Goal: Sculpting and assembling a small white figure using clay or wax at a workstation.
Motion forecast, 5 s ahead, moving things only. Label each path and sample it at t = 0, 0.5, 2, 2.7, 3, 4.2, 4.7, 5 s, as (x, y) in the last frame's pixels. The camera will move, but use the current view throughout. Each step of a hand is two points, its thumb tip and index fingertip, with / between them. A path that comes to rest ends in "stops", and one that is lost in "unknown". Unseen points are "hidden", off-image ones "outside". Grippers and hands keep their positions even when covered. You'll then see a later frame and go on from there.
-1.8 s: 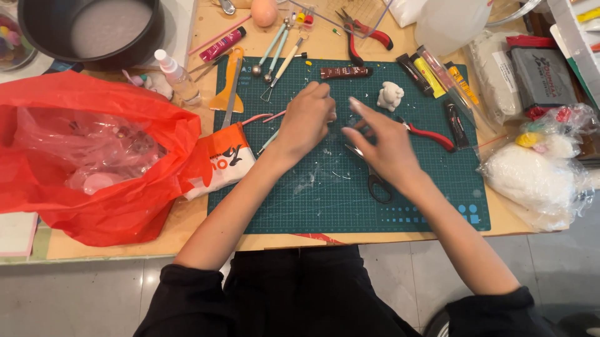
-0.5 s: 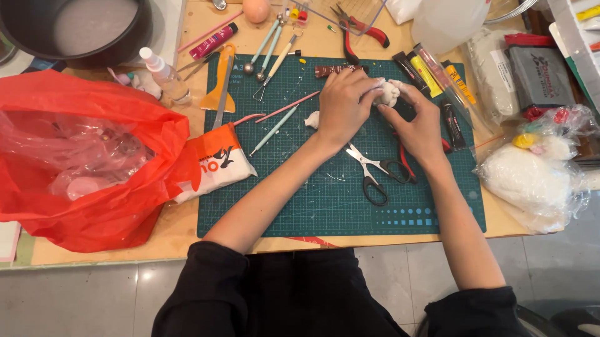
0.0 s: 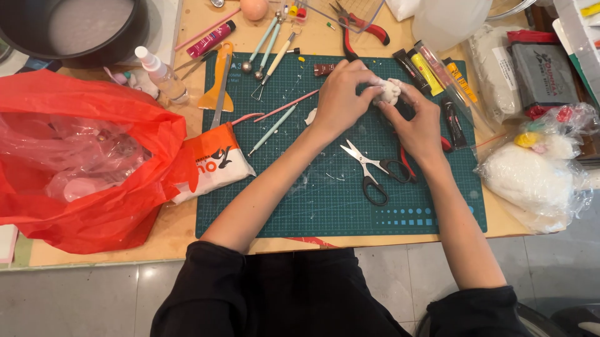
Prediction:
small white clay figure: (387, 93) (393, 88) (381, 101) (382, 98) (380, 97) (342, 86) (346, 92) (339, 94)
small clear spray bottle: (162, 78) (162, 78) (162, 78) (162, 78) (162, 78) (182, 53) (331, 87) (325, 97)
left hand: (381, 88)/(380, 83) (379, 75)/(385, 65) (379, 96)/(375, 88) (373, 111)/(378, 94) (372, 113)/(381, 96) (194, 46)/(146, 21) (332, 102)/(337, 56) (322, 108)/(336, 64)
right hand: (381, 106)/(390, 81) (387, 99)/(391, 78) (394, 99)/(375, 91) (392, 98)/(375, 89) (392, 100)/(373, 90) (358, 75)/(338, 73) (363, 79)/(341, 80) (358, 83)/(338, 83)

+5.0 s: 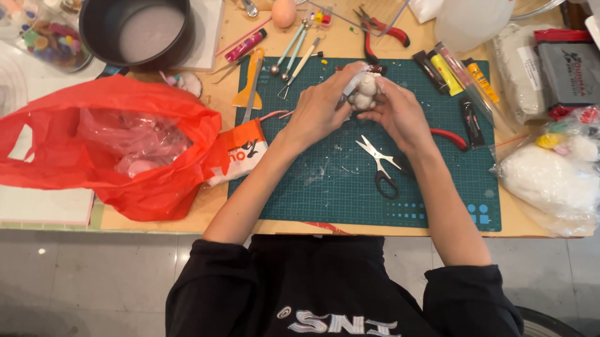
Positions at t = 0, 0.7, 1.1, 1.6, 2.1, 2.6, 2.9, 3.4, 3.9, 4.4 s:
small white clay figure: (364, 91) (365, 90) (381, 78) (384, 77) (382, 76) (383, 76) (383, 76) (384, 74) stops
small clear spray bottle: (347, 92) (302, 51) (224, 68) (273, 100) stops
pink sculpting tool: (301, 100) (301, 100) (301, 100) (301, 100) (347, 77) (338, 79) (339, 81) (343, 76) stops
left hand: (347, 104)/(360, 62) (321, 69)/(298, 40) (252, 66)/(211, 36) (253, 111)/(255, 99) (355, 88)/(353, 82) (350, 88)/(348, 87) (350, 90)/(348, 89) (356, 87)/(355, 85) stops
right hand: (383, 80)/(364, 81) (382, 78)/(363, 76) (395, 73)/(377, 71) (409, 68)/(382, 64) (393, 75)/(379, 61) (393, 75)/(381, 61) (393, 74)/(380, 60) (393, 77)/(385, 58) (404, 72)/(390, 55) (399, 75)/(388, 55)

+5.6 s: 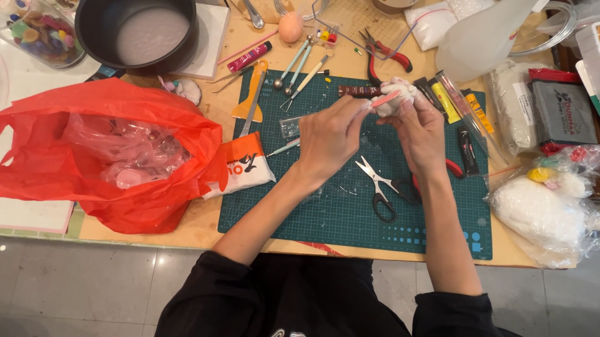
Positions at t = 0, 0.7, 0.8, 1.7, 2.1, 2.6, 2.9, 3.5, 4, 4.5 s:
small white clay figure: (394, 97) (392, 98) (393, 97) (388, 101) (389, 102) (381, 119) (377, 126) stops
pink sculpting tool: (375, 104) (375, 104) (370, 108) (367, 107) (367, 102) (364, 102) (365, 107) (366, 115) stops
left hand: (367, 109)/(367, 104) (367, 110)/(367, 106) (364, 115)/(362, 111) (361, 113)/(358, 110) (356, 104)/(356, 104) (351, 95)/(350, 95) (346, 98)/(354, 97) (349, 106)/(353, 105) stops
right hand: (405, 100)/(393, 80) (399, 100)/(391, 82) (399, 100)/(389, 84) (384, 109)/(384, 88) (388, 112)/(384, 90) (380, 134)/(375, 107) (375, 142)/(368, 117) (376, 141)/(369, 118) (373, 140)/(366, 119) (375, 136)/(366, 117)

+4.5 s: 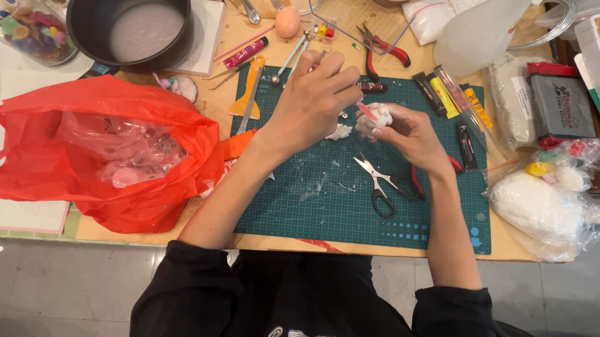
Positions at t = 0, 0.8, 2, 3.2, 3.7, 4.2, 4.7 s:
small white clay figure: (373, 119) (374, 118) (374, 107) (377, 107) (377, 106) (379, 108) (385, 105)
left hand: (343, 100)/(349, 98) (346, 102)/(350, 97) (340, 120)/(346, 112) (337, 118)/(343, 114) (339, 121)/(350, 111) (343, 110)/(346, 106) (343, 115)/(344, 113)
right hand: (373, 131)/(365, 112) (372, 131)/(365, 112) (374, 116)/(369, 97) (377, 115)/(372, 96) (377, 116)/(372, 94) (380, 116)/(374, 91) (388, 109)/(380, 88)

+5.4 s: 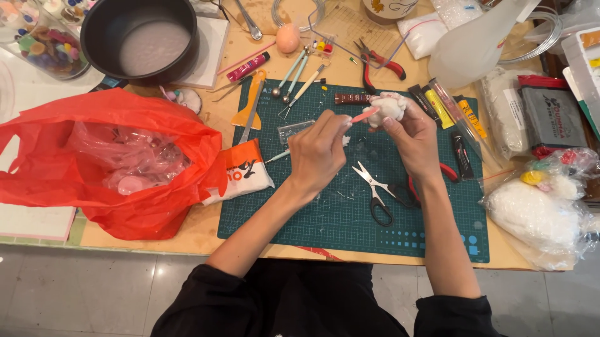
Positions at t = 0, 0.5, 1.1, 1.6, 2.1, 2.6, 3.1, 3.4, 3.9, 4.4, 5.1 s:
pink sculpting tool: (356, 119) (360, 119) (358, 113) (359, 112) (359, 110) (358, 118) (364, 118) (366, 118) (365, 118) (371, 113) (367, 111)
left hand: (345, 125)/(346, 121) (349, 124)/(348, 121) (342, 117)/(345, 116) (338, 118)/(344, 115) (344, 112)/(345, 111) (348, 120)/(345, 121) (352, 122)/(351, 123) (356, 122)/(354, 121) (354, 122)/(353, 120) (359, 119)/(360, 115) (347, 114)/(354, 107)
right hand: (384, 117)/(380, 96) (381, 123)/(384, 97) (379, 128)/(380, 100) (379, 129)/(380, 102) (378, 132)/(379, 104) (382, 126)/(383, 99) (383, 122)/(385, 99) (385, 120)/(387, 96) (388, 119)/(391, 94) (387, 117)/(390, 92) (380, 128)/(379, 101)

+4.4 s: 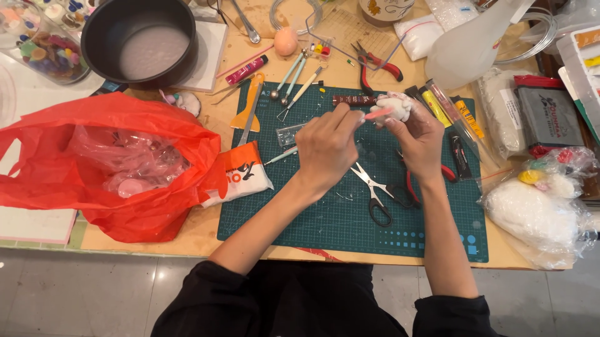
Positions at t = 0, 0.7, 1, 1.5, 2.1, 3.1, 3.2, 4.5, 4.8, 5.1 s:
small white clay figure: (392, 110) (382, 117) (381, 118) (379, 118) (375, 121) (378, 116) (380, 116) (392, 110) stops
left hand: (357, 122)/(358, 118) (345, 117)/(352, 110) (347, 115)/(356, 108) (353, 109)/(351, 106) (350, 105)/(355, 103) (345, 118)/(353, 110) (344, 120)/(352, 111) (353, 117)/(353, 118) stops
right hand: (386, 120)/(388, 96) (378, 131)/(377, 104) (377, 132)/(375, 106) (374, 134)/(373, 110) (371, 137)/(370, 111) (377, 127)/(375, 103) (378, 126)/(376, 103) (392, 114)/(384, 99) stops

